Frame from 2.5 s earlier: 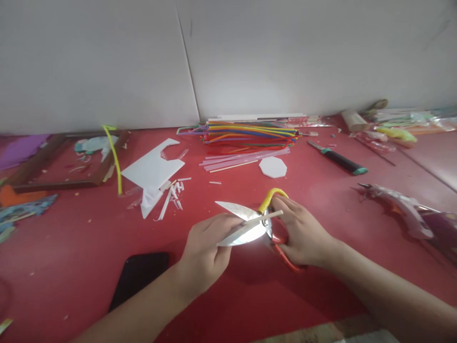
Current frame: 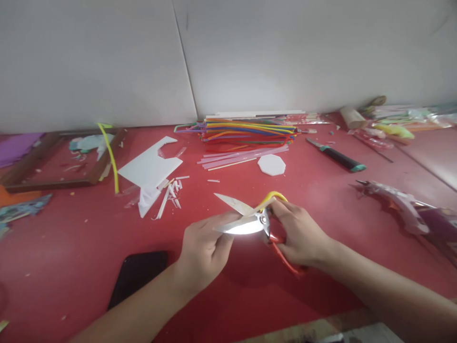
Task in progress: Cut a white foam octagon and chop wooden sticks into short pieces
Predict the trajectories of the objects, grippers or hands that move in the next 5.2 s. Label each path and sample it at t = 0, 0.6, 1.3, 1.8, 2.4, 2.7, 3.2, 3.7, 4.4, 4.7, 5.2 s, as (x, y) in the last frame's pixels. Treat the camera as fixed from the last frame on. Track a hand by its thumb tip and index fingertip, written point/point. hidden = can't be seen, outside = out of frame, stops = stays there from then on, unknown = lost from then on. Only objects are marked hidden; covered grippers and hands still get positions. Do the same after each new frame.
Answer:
scissors with yellow and red handles: (262, 219) (262, 220) (276, 200) (267, 188) stops
long wooden stick: (244, 217) (249, 219) (223, 201) (228, 195) (221, 221) (221, 224) (223, 228) (222, 229) (221, 232) (221, 233) (223, 235)
left hand: (228, 225)/(238, 233) (232, 227)/(242, 230) (219, 208)/(217, 220) (222, 205)/(228, 195) (242, 222)/(238, 225) (241, 223)/(239, 225) (239, 227)/(241, 229) (237, 229)/(237, 236) (233, 235)/(237, 242) (232, 238)/(237, 243) (239, 238)/(241, 246)
right hand: (268, 233)/(269, 225) (264, 232)/(267, 217) (278, 213)/(286, 210) (282, 205)/(276, 190) (259, 221)/(248, 220) (256, 221)/(248, 218) (258, 227)/(251, 226) (257, 228)/(252, 231) (259, 233)/(257, 241) (260, 236)/(261, 246) (263, 239)/(257, 246)

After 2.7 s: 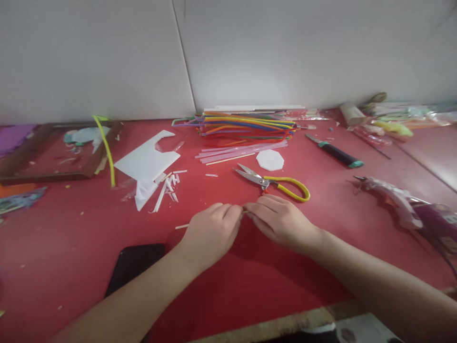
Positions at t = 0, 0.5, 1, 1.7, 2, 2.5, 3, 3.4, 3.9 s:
long wooden stick: (218, 217) (219, 221) (219, 222) (218, 225) (218, 226) (220, 228) (217, 226) (218, 220) (213, 217)
left hand: (237, 216)/(236, 219) (236, 221)/(238, 223) (233, 223)/(234, 229) (229, 229)/(233, 235) (229, 231)/(234, 236) (235, 231)/(237, 239) (232, 227)/(235, 233) (239, 218)/(237, 225) (239, 216)/(238, 218)
right hand: (253, 215)/(245, 211) (254, 220)/(248, 220) (254, 222)/(248, 225) (255, 226)/(253, 234) (256, 229)/(257, 239) (260, 232)/(253, 239) (257, 226)/(252, 231) (254, 218)/(246, 220) (254, 216)/(248, 216)

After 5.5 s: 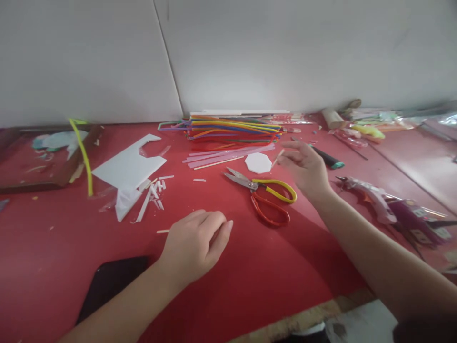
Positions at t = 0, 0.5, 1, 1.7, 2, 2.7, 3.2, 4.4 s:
long wooden stick: (191, 227) (192, 224) (192, 224) (216, 220) (207, 237) (218, 249) (219, 249) (228, 210)
short wooden stick piece: (278, 158) (262, 161) (261, 160) (261, 161) (239, 208) (231, 218) (235, 223) (220, 203)
left hand: (225, 223)/(218, 235) (225, 221)/(217, 234) (226, 221)/(218, 233) (223, 221)/(228, 224) (219, 198)/(222, 204) (237, 213)/(237, 214) (234, 213)/(238, 216) (215, 199)/(217, 197)
right hand: (278, 159)/(281, 147) (263, 163)/(261, 159) (263, 162)/(256, 161) (263, 161)/(259, 162) (241, 196)/(244, 191) (233, 206)/(238, 205) (234, 205)/(232, 206) (226, 216)/(230, 212)

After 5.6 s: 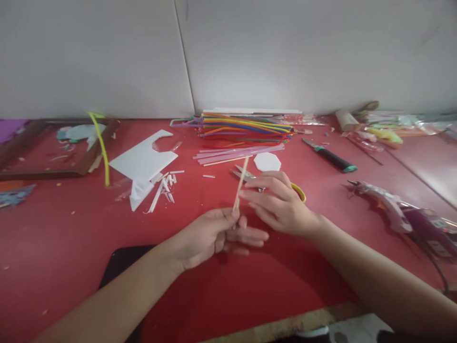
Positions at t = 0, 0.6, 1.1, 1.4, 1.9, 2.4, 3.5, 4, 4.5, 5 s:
long wooden stick: (240, 191) (231, 181) (232, 181) (233, 182) (230, 188) (252, 211) (243, 196) (243, 203) (245, 207) (244, 200)
short wooden stick piece: (235, 214) (236, 205) (237, 206) (238, 208) (238, 215) (236, 217) (237, 210) stops
left hand: (241, 208)/(241, 229) (239, 202)/(251, 211) (241, 204)/(257, 210) (245, 207)/(261, 213) (247, 214)/(260, 227) (233, 218)/(243, 222) (231, 213)/(234, 206) (232, 215)/(236, 208) (232, 214)/(237, 198) (231, 214)/(235, 182)
right hand: (256, 204)/(241, 198) (236, 226)/(231, 194) (236, 223)/(231, 194) (236, 229)/(233, 195) (238, 238)/(233, 200) (241, 219)/(234, 215) (244, 205)/(236, 212) (244, 210)/(238, 214) (241, 212)/(236, 216) (242, 210)/(239, 210)

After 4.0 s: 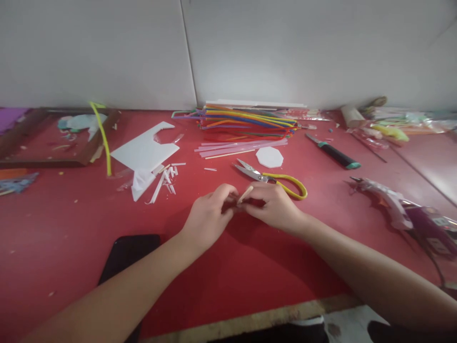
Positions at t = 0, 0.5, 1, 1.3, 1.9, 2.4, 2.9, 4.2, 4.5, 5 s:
scissors with yellow and red handles: (264, 179) (264, 179) (264, 179) (264, 179) (264, 179) (264, 179) (264, 179) (277, 195) (298, 196) (293, 202)
long wooden stick: (244, 195) (245, 199) (244, 193) (243, 195) (243, 198) (244, 195) (244, 189) stops
left hand: (232, 207)/(236, 201) (233, 207)/(237, 191) (231, 206)/(236, 175) (228, 207)/(238, 179) (234, 204)/(237, 189) (231, 204)/(236, 186) (236, 204)/(241, 204) (239, 203)/(239, 204) (241, 203)/(242, 203) (238, 202)/(243, 204)
right hand: (244, 203)/(239, 206) (241, 204)/(237, 208) (242, 203)/(240, 202) (241, 203)/(237, 205) (240, 204)/(237, 206) (241, 202)/(238, 207) (248, 199)/(242, 200) (302, 208)/(291, 200) (309, 204)/(309, 196) (303, 211)/(305, 203)

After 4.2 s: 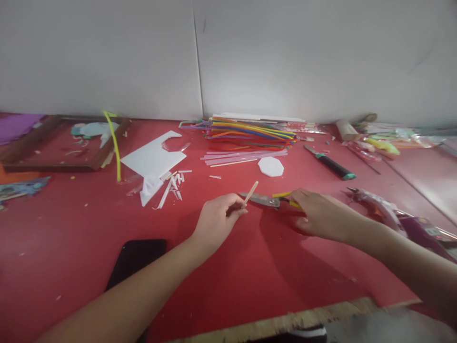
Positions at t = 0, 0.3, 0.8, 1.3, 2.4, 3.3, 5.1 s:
scissors with yellow and red handles: (278, 203) (299, 204) (294, 210) (293, 210) (288, 207) (289, 213) (288, 216)
right hand: (303, 216)/(293, 208) (310, 213)/(309, 204) (304, 218)/(306, 211) (302, 219)/(305, 211) (298, 214)/(297, 204) (296, 224)/(303, 220) (298, 227)/(310, 221)

